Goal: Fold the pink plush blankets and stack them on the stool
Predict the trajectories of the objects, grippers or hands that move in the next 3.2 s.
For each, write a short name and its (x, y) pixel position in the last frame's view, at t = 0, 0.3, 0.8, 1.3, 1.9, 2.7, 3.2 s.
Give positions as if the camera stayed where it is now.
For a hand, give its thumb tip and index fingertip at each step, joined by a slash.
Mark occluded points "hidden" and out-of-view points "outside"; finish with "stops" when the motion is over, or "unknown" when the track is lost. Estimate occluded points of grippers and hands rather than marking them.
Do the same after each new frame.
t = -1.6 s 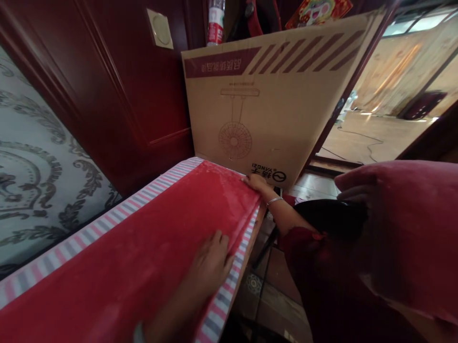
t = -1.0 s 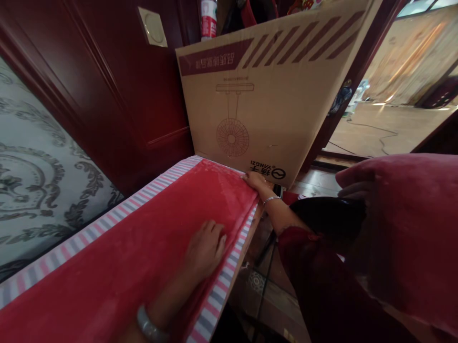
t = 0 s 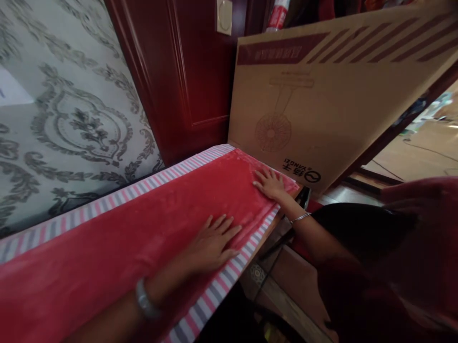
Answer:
pink plush blanket: (147, 238) (145, 246) (111, 270) (90, 300) (75, 336) (72, 334) (62, 342)
left hand: (237, 253)/(240, 228) (218, 278)/(228, 248) (189, 289)/(200, 258) (157, 318)/(166, 280) outside outside outside
right hand: (254, 182)/(255, 172) (256, 186)/(258, 177) (246, 187)/(247, 177) (225, 216)/(222, 201) (201, 251)/(193, 231) (177, 275)/(169, 268) (186, 262)/(187, 264)

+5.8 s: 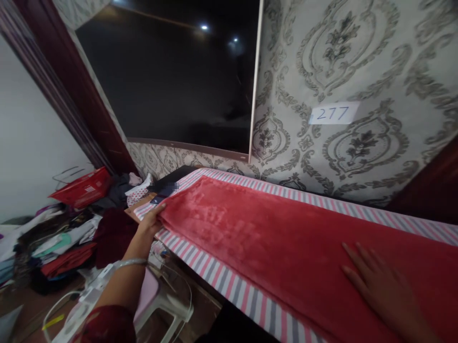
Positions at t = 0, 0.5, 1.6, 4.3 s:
pink plush blanket: (297, 248) (349, 274) outside (426, 300)
left hand: (170, 204)/(166, 205) (244, 183)/(239, 182) (366, 324)/(386, 332) unknown
right hand: (344, 268)/(342, 245) (349, 248)/(343, 234) (369, 241)/(367, 222) (361, 275)/(357, 246)

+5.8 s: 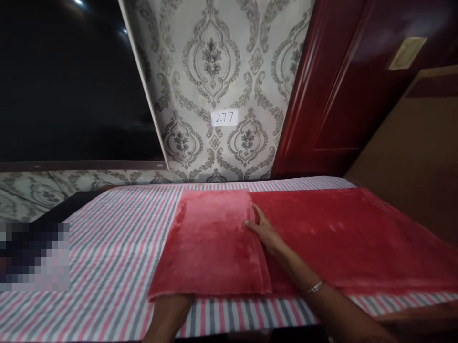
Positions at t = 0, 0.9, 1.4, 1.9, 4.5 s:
left hand: (185, 283)/(197, 263) (186, 281)/(199, 259) (193, 303)/(203, 290) (253, 279)/(257, 251) unknown
right hand: (245, 221)/(250, 203) (244, 198)/(249, 189) (246, 196)/(249, 189) (245, 199)/(248, 188) (242, 203)/(237, 195)

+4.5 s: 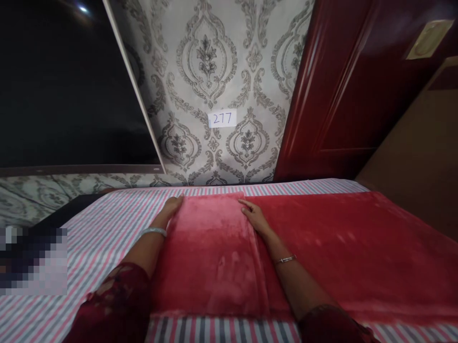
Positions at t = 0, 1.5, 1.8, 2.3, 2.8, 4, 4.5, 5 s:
pink plush blanket: (283, 248) (290, 250) (276, 252) (275, 254) (280, 256) (255, 244) (216, 243) (145, 254)
right hand: (240, 209)/(236, 201) (248, 241)/(251, 218) (241, 257)/(246, 224) (250, 249)/(248, 223) (249, 243)/(249, 223) (203, 209)/(200, 198) unknown

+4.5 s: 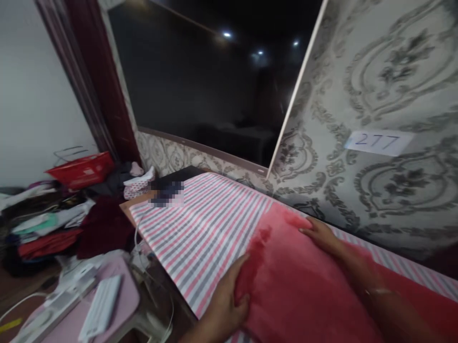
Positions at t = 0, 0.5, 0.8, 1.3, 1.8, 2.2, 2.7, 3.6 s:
pink plush blanket: (336, 291) (272, 250) (270, 270) (289, 293) (303, 297) (311, 300) (304, 295) (323, 304)
left hand: (244, 298)/(246, 256) (197, 235)/(200, 209) (182, 230)/(183, 221) (223, 258)/(226, 235) (268, 316)/(268, 272) (262, 241)/(264, 226) (266, 244)/(266, 228) (275, 250)/(274, 231)

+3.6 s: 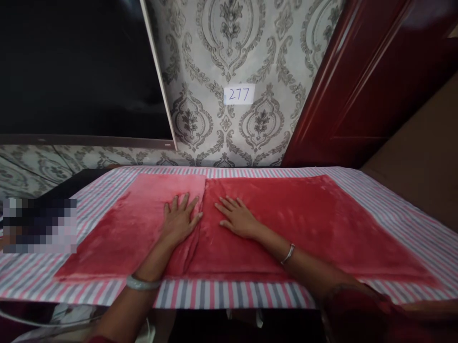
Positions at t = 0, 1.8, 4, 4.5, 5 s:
pink plush blanket: (236, 227) (240, 212) (233, 219) (212, 222) (198, 227)
left hand: (198, 213)/(196, 198) (219, 192)/(216, 183) (251, 180)/(250, 182) unknown
right hand: (217, 219)/(213, 201) (321, 173)/(325, 175) (317, 196)/(314, 192) (296, 258)/(270, 225) (247, 254)/(228, 231)

